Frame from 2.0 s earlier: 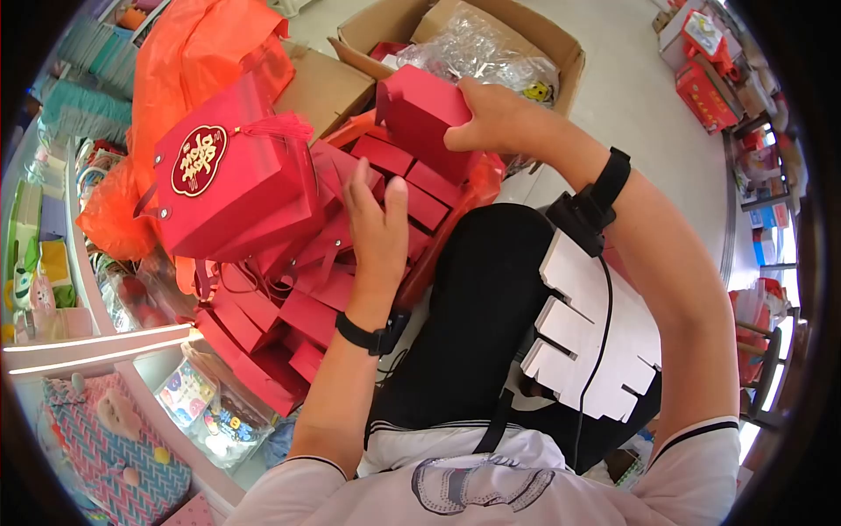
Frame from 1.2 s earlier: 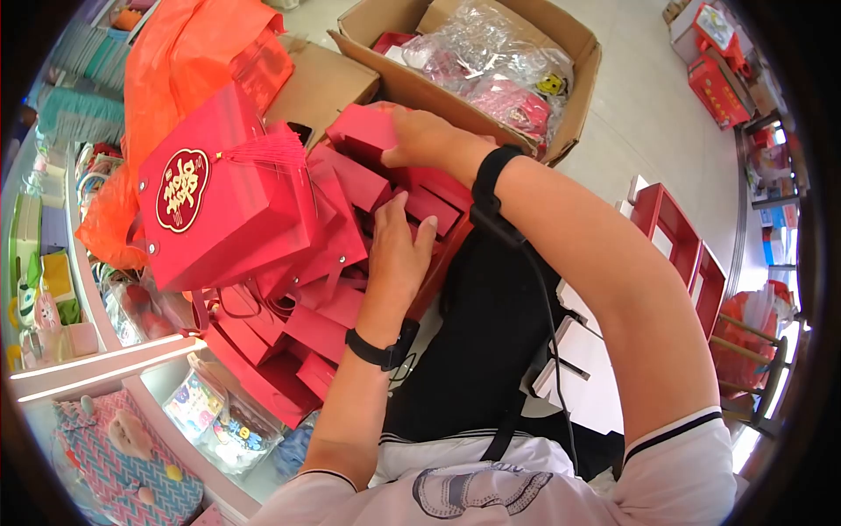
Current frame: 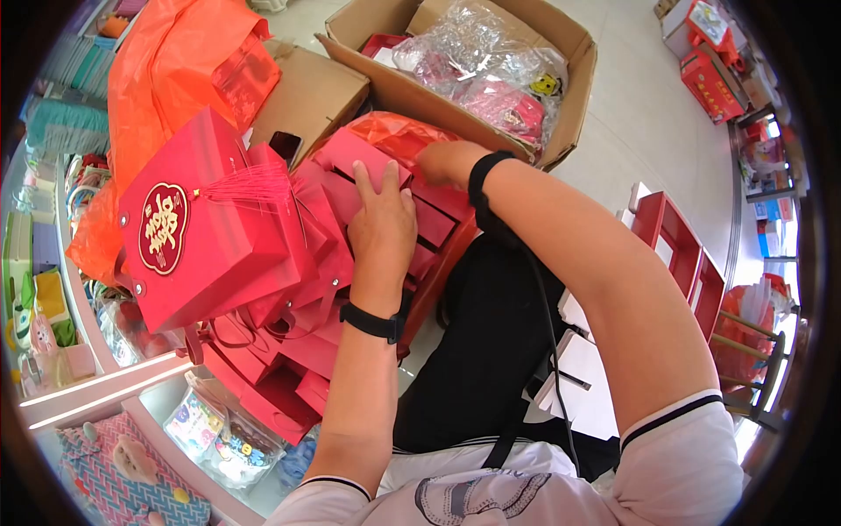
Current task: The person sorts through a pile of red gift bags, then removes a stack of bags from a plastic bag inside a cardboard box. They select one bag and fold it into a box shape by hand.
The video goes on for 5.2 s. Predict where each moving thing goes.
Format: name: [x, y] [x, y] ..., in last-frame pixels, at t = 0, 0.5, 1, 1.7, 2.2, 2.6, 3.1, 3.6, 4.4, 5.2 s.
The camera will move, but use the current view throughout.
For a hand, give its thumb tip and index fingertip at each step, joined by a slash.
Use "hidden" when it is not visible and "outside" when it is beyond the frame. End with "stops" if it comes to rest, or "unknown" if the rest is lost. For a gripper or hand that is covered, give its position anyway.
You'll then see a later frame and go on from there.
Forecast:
red gift box: [361, 156] [361, 146] [353, 152] [345, 166] stops
red gift box with tassel: [200, 224] [200, 224] [200, 224] [200, 224] [200, 224] [188, 225] [199, 197] [373, 129] [376, 124] [396, 139]
orange plastic bag: [453, 243] [453, 243] [476, 180] [467, 160] [466, 159] [458, 238] stops
left hand: [405, 192]/[387, 166] [423, 173]/[413, 146] [413, 178]/[402, 158] [413, 182]/[396, 158] [424, 186]/[404, 159] [424, 201]/[402, 172] [423, 212]/[399, 182] [425, 206]/[399, 176] [423, 207]/[399, 174] [413, 209]/[393, 178]
right hand: [431, 181]/[432, 178] [453, 194]/[446, 187] [436, 138]/[445, 136] [447, 45]/[440, 60] [439, 61]/[461, 39] [200, 164]/[256, 132] [184, 100]/[205, 94] [434, 102]/[416, 113] [367, 150]/[396, 109] [403, 152]/[414, 134]

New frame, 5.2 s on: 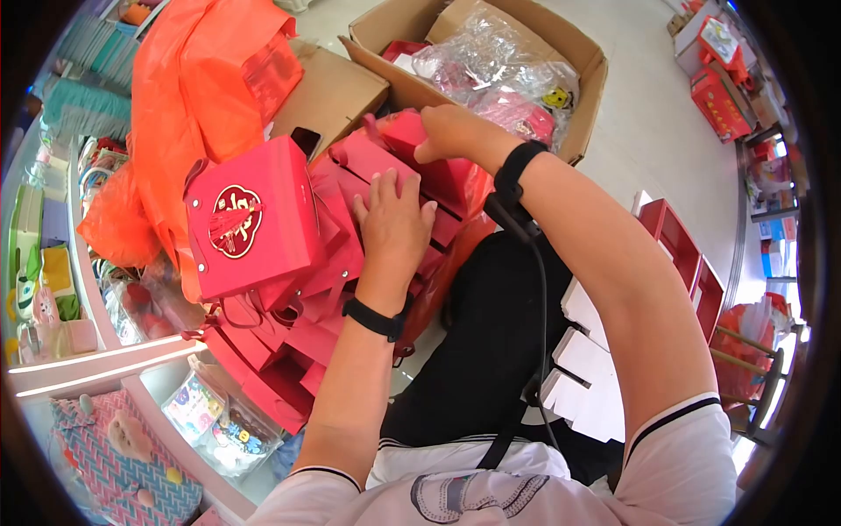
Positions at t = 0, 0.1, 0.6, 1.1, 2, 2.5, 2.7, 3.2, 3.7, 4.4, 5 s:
red gift box with tassel: [414, 141] [404, 128] [389, 128] [394, 126] [392, 135] [376, 136] [356, 166] [362, 177] [378, 143] [509, 168] [509, 168]
red gift box with gold emblem: [250, 220] [250, 220] [250, 220] [250, 220] [250, 220] [250, 220] [250, 220] [245, 162] [436, 121] [447, 125] [447, 115]
orange plastic bag: [470, 221] [470, 221] [477, 201] [473, 209] [483, 188] [482, 185] [481, 200] stops
left hand: [427, 207]/[410, 177] [428, 206]/[412, 176] [429, 166]/[416, 131] [440, 170]/[422, 126] [433, 160]/[429, 139] [426, 160]/[422, 143] [440, 146]/[435, 124] [450, 133]/[442, 115] [434, 151]/[427, 122] [405, 127]/[424, 80] [387, 108]/[399, 85]
right hand: [420, 153]/[431, 137] [410, 142]/[421, 120] [425, 137]/[412, 128] [451, 132]/[450, 129] [473, 108]/[479, 101] [434, 95]/[449, 70] [298, 136]/[328, 107] [288, 75]/[286, 107] [486, 106]/[474, 119] [479, 118]/[472, 137] [483, 113]/[472, 134]

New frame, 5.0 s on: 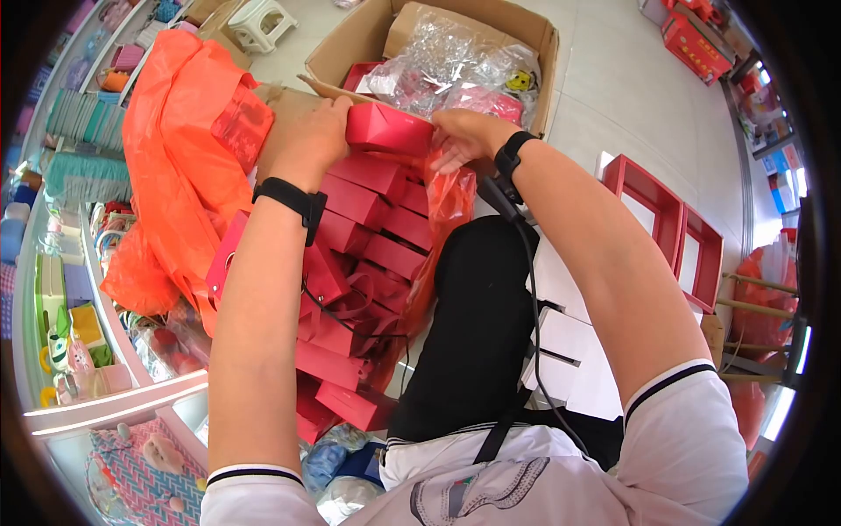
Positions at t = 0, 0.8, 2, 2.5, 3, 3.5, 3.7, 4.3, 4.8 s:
red gift box with gold emblem: [389, 130] [386, 124] [397, 125] [392, 133] [399, 141] [409, 148] [404, 148] [409, 148] [387, 146]
left hand: [337, 138]/[343, 114] [336, 143]/[339, 110] [351, 148]/[360, 105] [343, 134]/[362, 102] [370, 125]/[376, 112] [379, 145]/[398, 122] [375, 152]/[397, 124] [379, 151]/[405, 121] [364, 140]/[368, 120]
right hand: [428, 118]/[427, 140] [437, 143]/[445, 136] [430, 119]/[429, 124] [426, 121]/[424, 126] [417, 125]/[422, 127] [420, 128]/[421, 130] [414, 125]/[414, 126] [414, 106]/[411, 106] [412, 115]/[415, 117]

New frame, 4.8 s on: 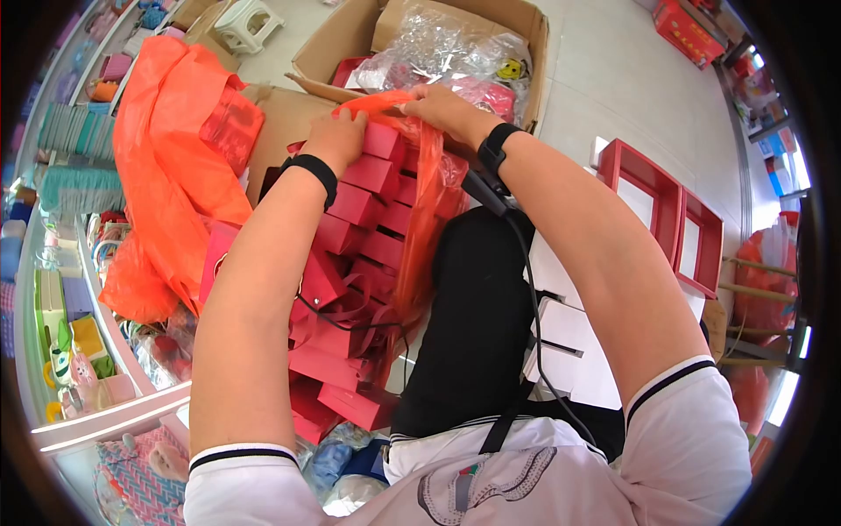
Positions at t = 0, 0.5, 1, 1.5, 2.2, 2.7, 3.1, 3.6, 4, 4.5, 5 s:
red gift box with gold emblem: [377, 141] [361, 130] [342, 135] [333, 179] hidden hidden hidden hidden hidden hidden hidden
orange plastic bag: [434, 191] [434, 197] [428, 194] [416, 235] [416, 235] [416, 235] [416, 235] [416, 235] [416, 235] [416, 235] [415, 245]
red gift box: [355, 405] [355, 405] [355, 405] [355, 405] [355, 405] [352, 410] [344, 410] [344, 424] [345, 431] [338, 431] [324, 435]
left hand: [353, 136]/[357, 116] [366, 157]/[367, 118] [395, 164]/[372, 146] [281, 316]/[264, 295] [220, 358]/[228, 357] [293, 363]/[294, 369] [271, 362]/[273, 362] [285, 374]/[287, 376] [318, 385]/[314, 384] [320, 382]/[306, 379] [295, 366]/[281, 372]
right hand: [401, 108]/[405, 109] [424, 134]/[425, 127] [419, 130]/[426, 118] [373, 238]/[372, 200] [375, 433]/[365, 417] [388, 421]/[363, 403] [375, 419]/[357, 404] [343, 409]/[339, 401] [345, 402]/[340, 396] [342, 397]/[339, 387] [367, 422]/[371, 408]

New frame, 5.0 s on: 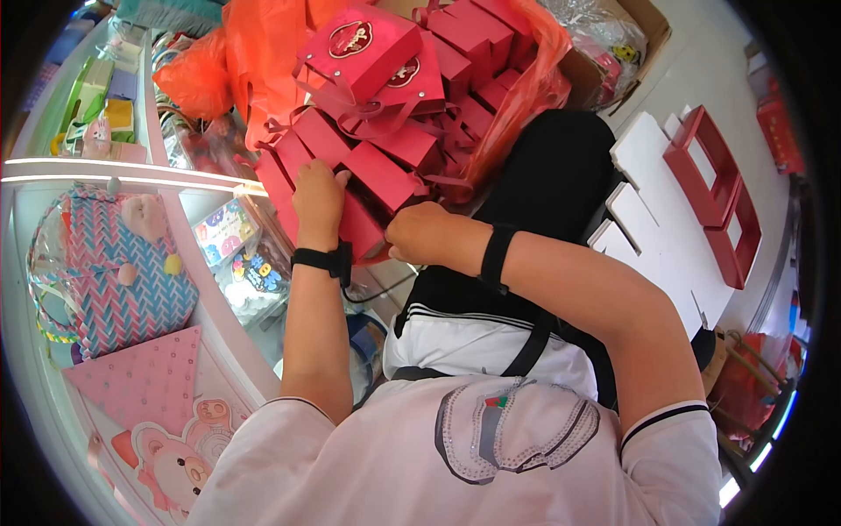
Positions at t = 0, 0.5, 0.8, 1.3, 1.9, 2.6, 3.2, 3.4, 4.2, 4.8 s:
orange plastic bag: [528, 95] [524, 95] [521, 102] [521, 99] [524, 101] [525, 105] [519, 118] [516, 123] [491, 129] [467, 160]
left hand: [344, 172]/[324, 175] [371, 164]/[352, 149] [400, 175]/[388, 164] [385, 162]/[376, 156] [386, 159]/[377, 152] [391, 168]/[381, 170] [426, 212]/[423, 211] [418, 195]/[413, 192] [416, 201]/[415, 196] [377, 140]/[370, 144]
right hand: [396, 255]/[404, 245] [396, 232]/[396, 225] [440, 215]/[439, 213] [445, 225]/[441, 218] [454, 208]/[445, 208] [463, 219]/[462, 219] [476, 193]/[474, 196] [464, 208]/[466, 212] [428, 219]/[422, 222] [416, 185]/[420, 182]

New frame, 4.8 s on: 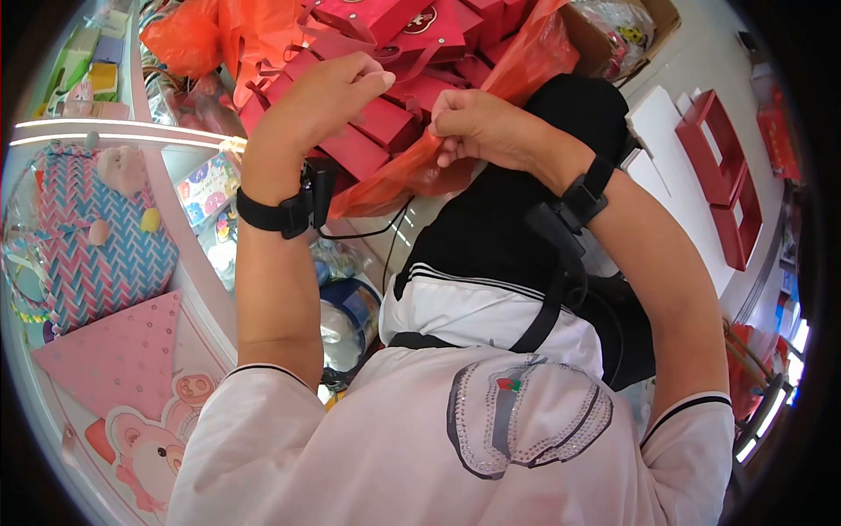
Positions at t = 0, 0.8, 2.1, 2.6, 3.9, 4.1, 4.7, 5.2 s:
red gift box with gold emblem: [364, 9] [364, 9] [364, 9] [375, 2] outside [382, 7] outside [415, 5]
red gift box with gold emblem: [427, 28] [427, 28] [427, 28] [427, 28] [424, 39] [425, 42] outside outside
orange plastic bag: [486, 105] [501, 107] [526, 79] [497, 114] stops
red gift box: [355, 151] [350, 154] [372, 108] [372, 108] [372, 108] [372, 108] [372, 108] hidden
left hand: [391, 77]/[380, 85] [324, 137]/[310, 150] [363, 32]/[345, 41] outside outside outside outside [367, 8]/[382, 15]
right hand: [430, 128]/[433, 126] [438, 192]/[432, 183] [471, 170]/[465, 128] [476, 53]/[476, 52] [460, 26]/[469, 40] [449, 32]/[456, 45] outside/[488, 5] outside/[513, 1]

